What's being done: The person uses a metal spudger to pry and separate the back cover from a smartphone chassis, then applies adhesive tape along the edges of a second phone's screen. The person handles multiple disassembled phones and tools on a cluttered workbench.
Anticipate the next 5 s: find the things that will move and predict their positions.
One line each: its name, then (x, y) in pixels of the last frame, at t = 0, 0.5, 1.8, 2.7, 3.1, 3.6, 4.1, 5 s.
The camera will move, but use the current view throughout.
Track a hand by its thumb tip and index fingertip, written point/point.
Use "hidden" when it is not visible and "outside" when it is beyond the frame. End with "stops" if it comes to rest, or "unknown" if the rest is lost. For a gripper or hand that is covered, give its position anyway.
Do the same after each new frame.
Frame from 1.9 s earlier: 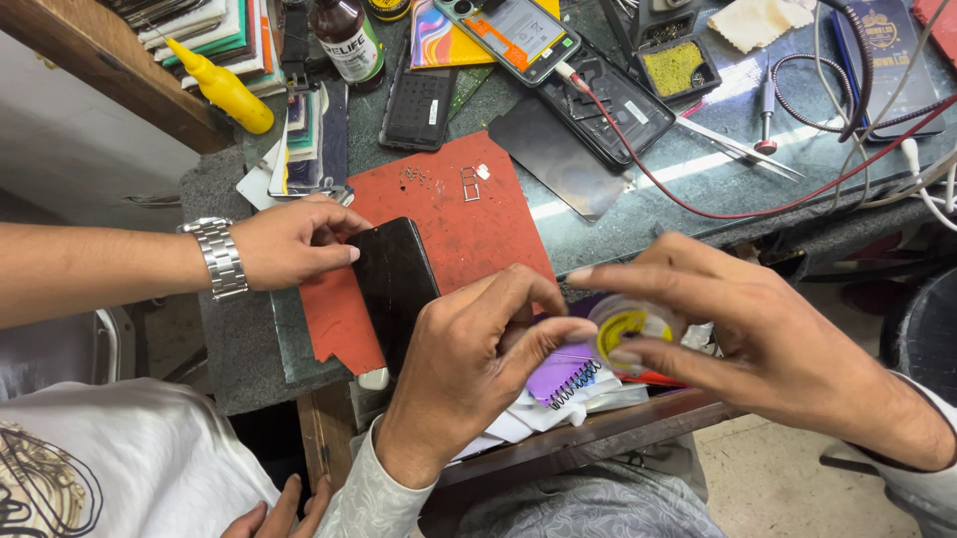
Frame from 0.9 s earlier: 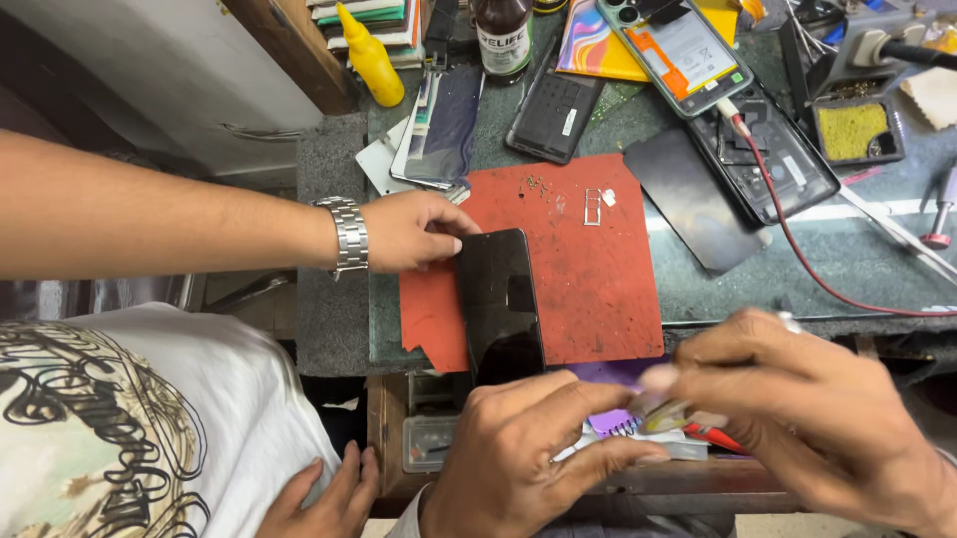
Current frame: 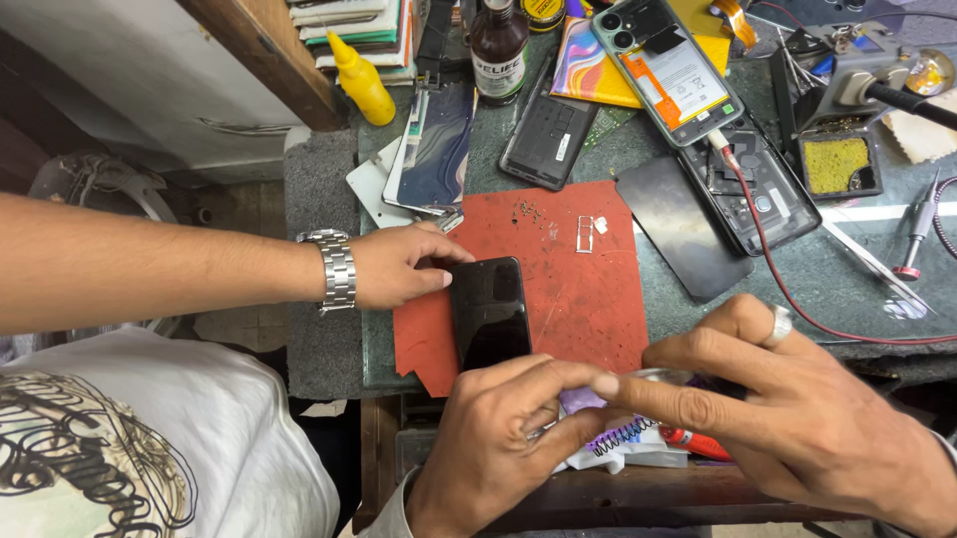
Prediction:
clear wire spool with yellow label: (643, 383) (638, 312) (627, 237) (553, 246) (527, 248) (505, 230) hidden hidden
left hand: (609, 421)/(603, 371) (585, 343)/(581, 311) (436, 331)/(478, 352) (408, 327)/(415, 305) (410, 295)/(413, 298) (414, 271)/(413, 283) (415, 271)/(413, 281) (412, 274)/(410, 293)
right hand: (686, 412)/(623, 366) (648, 346)/(656, 276) (654, 258)/(606, 233) (536, 376)/(513, 357) (515, 283)/(496, 262) (481, 250)/(466, 230) (481, 246)/(456, 228) (493, 256)/(474, 240)

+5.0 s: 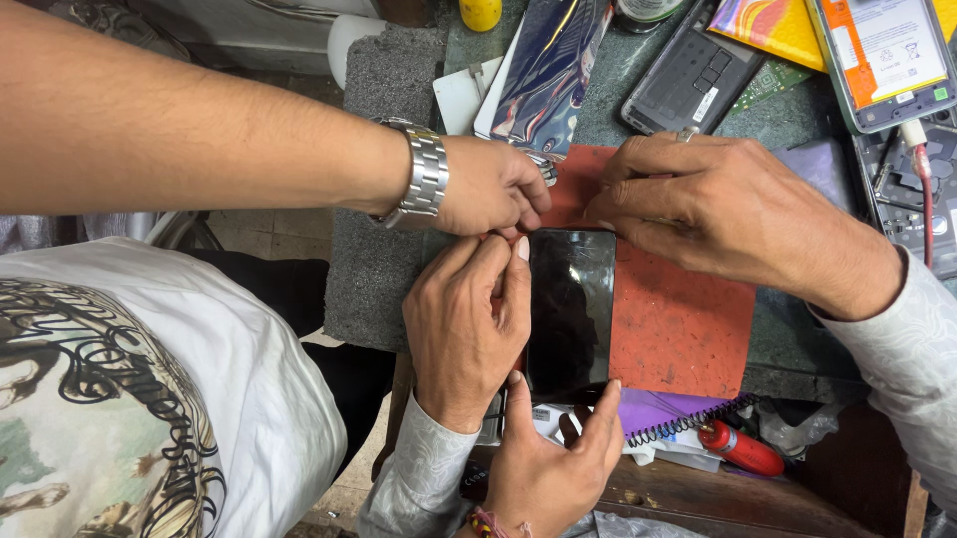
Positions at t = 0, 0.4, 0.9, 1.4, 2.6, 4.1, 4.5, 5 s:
clear wire spool with yellow label: hidden (657, 223) (643, 223) (645, 222) hidden hidden (635, 206) (665, 237)
left hand: (522, 241)/(511, 262) (517, 248)/(505, 277) (510, 267)/(498, 295) (510, 276)/(499, 306) (522, 267)/(510, 287) (447, 245)/(483, 263) (436, 250)/(457, 222) (366, 302)/(378, 329)
right hand: (626, 237)/(606, 212) (622, 241)/(599, 213) (629, 245)/(591, 215) (637, 252)/(603, 213) (658, 242)/(630, 212) (632, 236)/(601, 208) (647, 236)/(607, 216) (666, 268)/(615, 242)

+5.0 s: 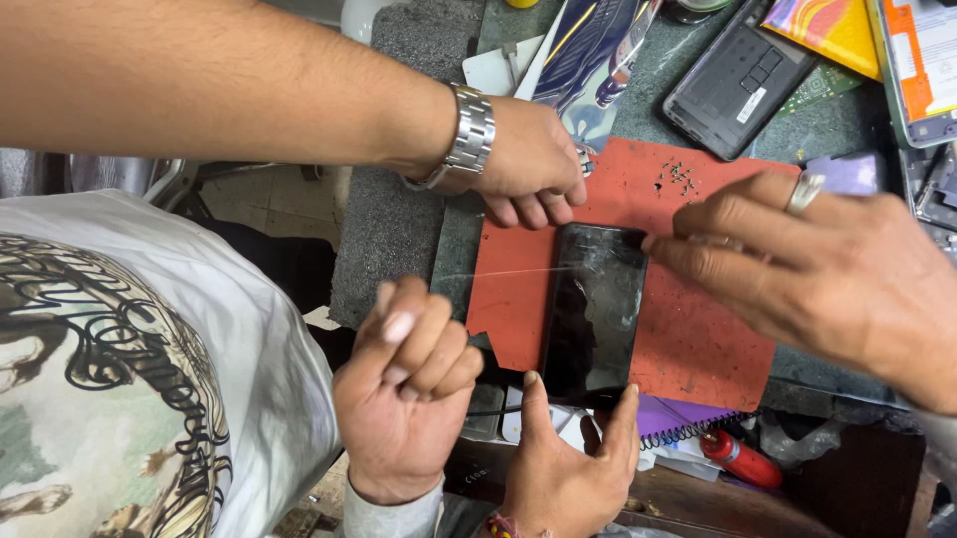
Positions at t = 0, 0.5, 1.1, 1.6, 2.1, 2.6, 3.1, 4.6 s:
clear wire spool with yellow label: (715, 242) hidden hidden hidden (695, 188) (698, 193) (697, 197) hidden
left hand: (390, 290)/(403, 320) (436, 339)/(449, 347) (477, 292)/(478, 275) (546, 259)/(508, 286) (541, 227)/(514, 263) (547, 236)/(517, 278) (547, 239)/(514, 280) (561, 241)/(540, 288)
right hand: (710, 275)/(659, 243) (755, 415)/(728, 374) (697, 327)/(642, 285) (681, 251)/(643, 211) (674, 233)/(645, 197) (676, 236)/(636, 200) (675, 239)/(635, 202) (685, 244)/(656, 213)

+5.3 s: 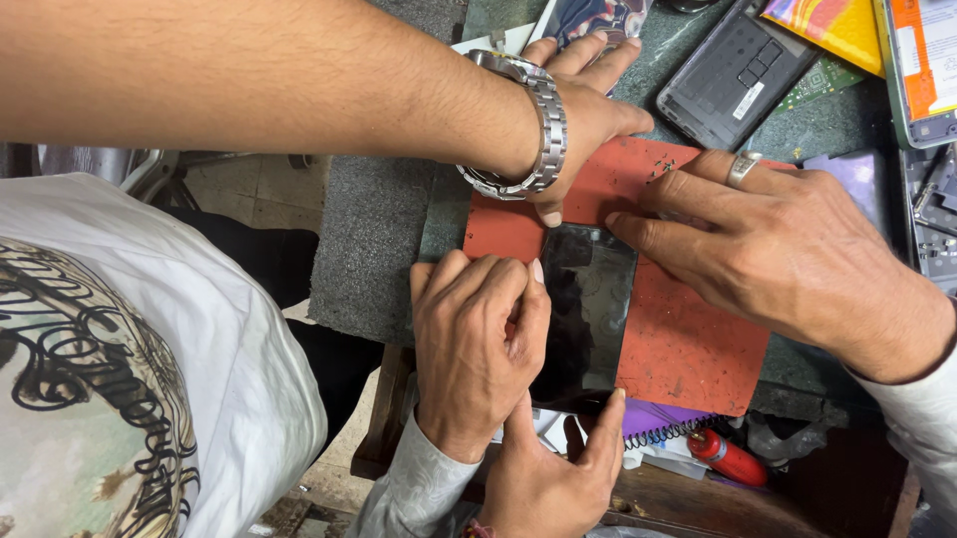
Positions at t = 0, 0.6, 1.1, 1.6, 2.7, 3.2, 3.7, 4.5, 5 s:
clear wire spool with yellow label: hidden hidden hidden hidden (674, 199) (769, 190) (761, 197) (751, 203) (815, 205)
left hand: (538, 266)/(519, 311) (523, 262)/(504, 303) (542, 250)/(519, 292) (535, 268)/(519, 311) (464, 404)/(447, 446) (485, 362)/(466, 397) (486, 380)/(468, 415) (478, 390)/(461, 424) (490, 383)/(467, 419)
right hand: (670, 246)/(622, 215) (636, 212)/(615, 181) (660, 235)/(630, 197) (661, 246)/(625, 207) (671, 228)/(645, 167) (758, 209)/(751, 151) (749, 211)/(755, 149) (738, 212)/(737, 149) (788, 210)/(806, 151)

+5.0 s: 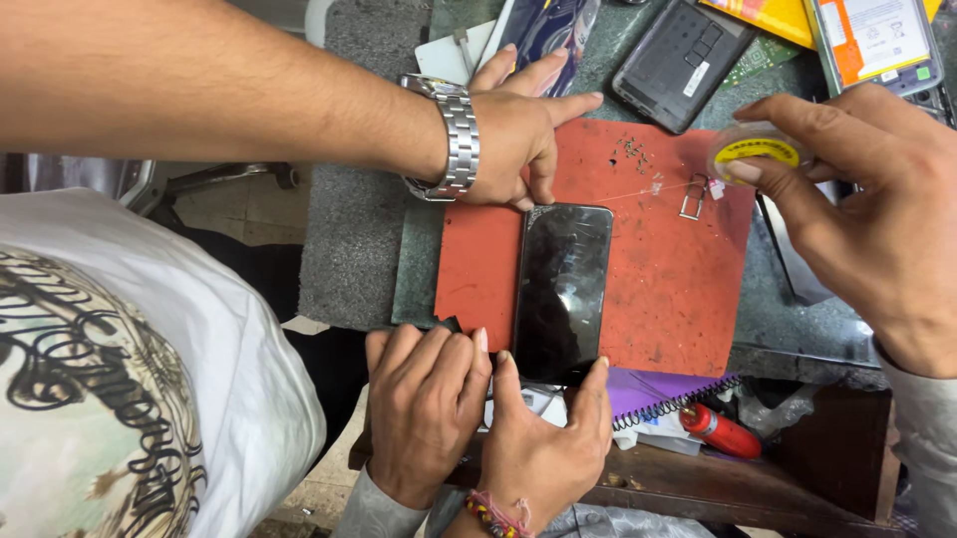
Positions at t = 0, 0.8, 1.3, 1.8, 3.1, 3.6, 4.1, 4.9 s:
clear wire spool with yellow label: (757, 154) (719, 157) (765, 165) (682, 183) (710, 171) (690, 194) (711, 212) (773, 251)
left hand: (478, 354)/(458, 392) (469, 364)/(452, 401) (477, 353)/(459, 389) (449, 380)/(437, 426) (512, 420)/(590, 361) (523, 419)/(592, 364) (520, 417)/(589, 361) (437, 273)/(421, 320)
right hand: (734, 162)/(742, 104) (711, 158)/(703, 105) (749, 169)/(765, 114) (671, 193)/(672, 134) (690, 173)/(714, 115) (686, 205)/(694, 146) (701, 219)/(725, 161) (757, 249)/(791, 203)

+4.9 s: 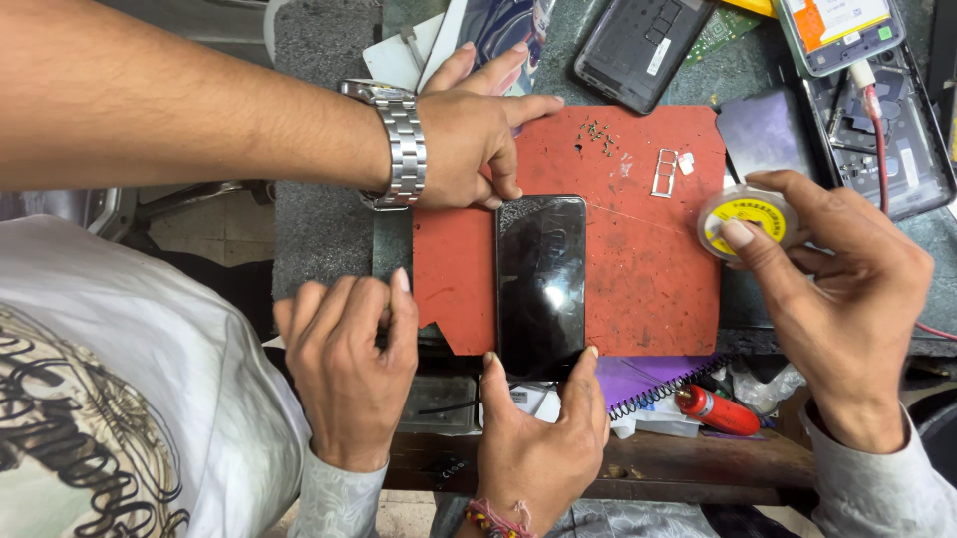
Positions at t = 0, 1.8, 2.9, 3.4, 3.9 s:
clear wire spool with yellow label: (746, 226) (778, 246) (636, 219) (642, 261) (668, 338)
left hand: (407, 279)/(393, 329) (484, 362)/(538, 313) (510, 404)/(566, 336) stops
right hand: (730, 225)/(760, 175) (764, 243)/(793, 186) (624, 220)/(624, 177) (632, 265)/(639, 222) (659, 347)/(668, 302)

